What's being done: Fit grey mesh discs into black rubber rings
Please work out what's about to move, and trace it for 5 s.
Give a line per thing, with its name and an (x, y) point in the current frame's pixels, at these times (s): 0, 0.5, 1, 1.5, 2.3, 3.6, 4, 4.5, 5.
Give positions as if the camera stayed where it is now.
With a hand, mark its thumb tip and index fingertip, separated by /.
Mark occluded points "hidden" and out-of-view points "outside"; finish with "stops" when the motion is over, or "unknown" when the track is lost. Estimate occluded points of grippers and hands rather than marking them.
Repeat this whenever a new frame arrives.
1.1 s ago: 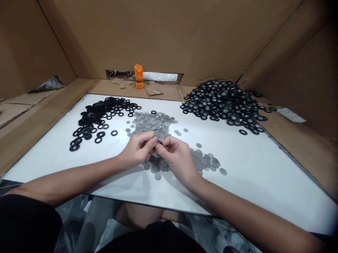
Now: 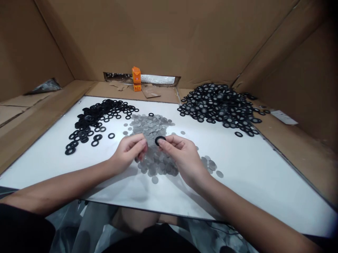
black rubber ring: (160, 141) (156, 147) (155, 149) (152, 145) (153, 147) (154, 144) (157, 144) (155, 146) (154, 142)
grey mesh disc: (160, 141) (156, 148) (154, 150) (151, 145) (153, 147) (154, 144) (157, 145) (155, 147) (154, 142)
right hand: (157, 140)/(159, 145) (152, 147)/(156, 150) (151, 149)/(156, 155) (149, 147)/(152, 150) (150, 147)/(154, 151) (153, 143)/(153, 146) (154, 143)/(158, 148) (152, 146)/(159, 152) (155, 147)/(154, 136)

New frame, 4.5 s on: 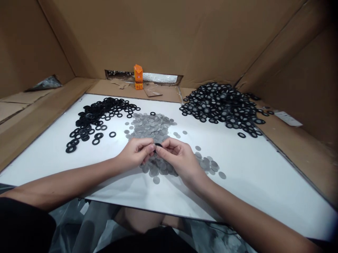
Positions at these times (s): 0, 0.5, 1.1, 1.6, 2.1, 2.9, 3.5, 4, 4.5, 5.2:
black rubber ring: (157, 146) (157, 142) (184, 123) hidden hidden hidden (136, 121) (159, 142) (160, 140) (163, 142)
grey mesh disc: (157, 147) (157, 142) (184, 123) hidden hidden hidden hidden hidden hidden hidden
black rubber ring: hidden hidden hidden hidden hidden hidden (136, 121) (159, 142) (160, 140) (163, 142)
grey mesh disc: hidden hidden hidden hidden hidden hidden (168, 137) (159, 143) hidden hidden
left hand: (159, 143)/(148, 157) (156, 138)/(150, 151) (149, 131)/(146, 144) (146, 134)/(141, 141) (119, 128)/(117, 122) (121, 115)/(120, 112) (137, 117)/(135, 122) (158, 137)/(155, 146) (157, 141)/(151, 147) (162, 144)/(153, 150)
right hand: (155, 146)/(161, 152) (158, 147)/(157, 136) (183, 131)/(183, 123) (172, 141)/(170, 138) (170, 148)/(173, 151) (173, 141)/(177, 150) (169, 138)/(169, 146) (161, 143)/(165, 149) (160, 142)/(162, 145) (161, 141)/(167, 144)

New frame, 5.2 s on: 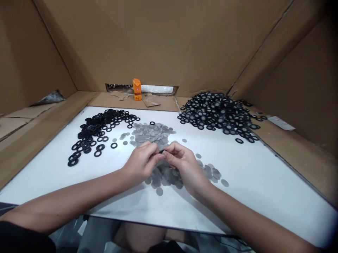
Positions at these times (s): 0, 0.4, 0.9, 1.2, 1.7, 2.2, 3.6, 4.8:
black rubber ring: (162, 152) (166, 152) (163, 154) (160, 154) (158, 154) (157, 156) (158, 160) (158, 155)
black rubber ring: (162, 152) (166, 152) (163, 154) (160, 154) (158, 154) (157, 156) (158, 160) (158, 155)
left hand: (161, 154)/(153, 160) (165, 155)/(157, 162) (163, 152)/(154, 159) (161, 151)/(151, 160) (158, 150)/(150, 160) (155, 150)/(147, 159) (156, 153)/(147, 162) (159, 151)/(149, 159)
right hand: (160, 152)/(166, 154) (164, 147)/(171, 151) (161, 151)/(169, 155) (159, 151)/(166, 155) (160, 150)/(165, 155) (158, 152)/(161, 159) (156, 160)/(162, 164) (158, 151)/(159, 159)

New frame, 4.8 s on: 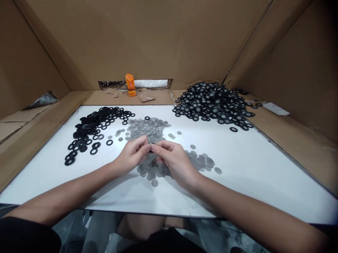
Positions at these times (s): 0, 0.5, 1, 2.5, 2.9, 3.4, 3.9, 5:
left hand: (152, 143)/(143, 152) (150, 144)/(142, 153) (150, 147)/(142, 156) (149, 143)/(140, 155) (152, 144)/(142, 154) (153, 142)/(144, 155) (150, 146)/(140, 160) (150, 145)/(140, 154)
right hand: (151, 144)/(153, 152) (150, 147)/(153, 153) (151, 149)/(153, 157) (148, 147)/(151, 156) (150, 150)/(154, 155) (151, 149)/(156, 155) (150, 152)/(151, 155) (151, 151)/(153, 155)

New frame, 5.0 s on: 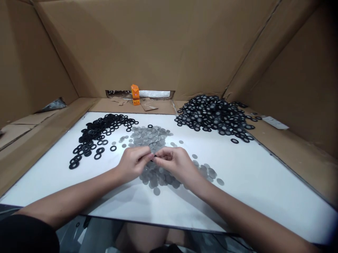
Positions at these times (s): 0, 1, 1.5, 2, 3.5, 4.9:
right hand: (154, 159)/(156, 162) (154, 155)/(156, 161) (154, 154)/(156, 155) (152, 157)/(154, 159) (150, 157)/(151, 160) (152, 156)/(155, 162)

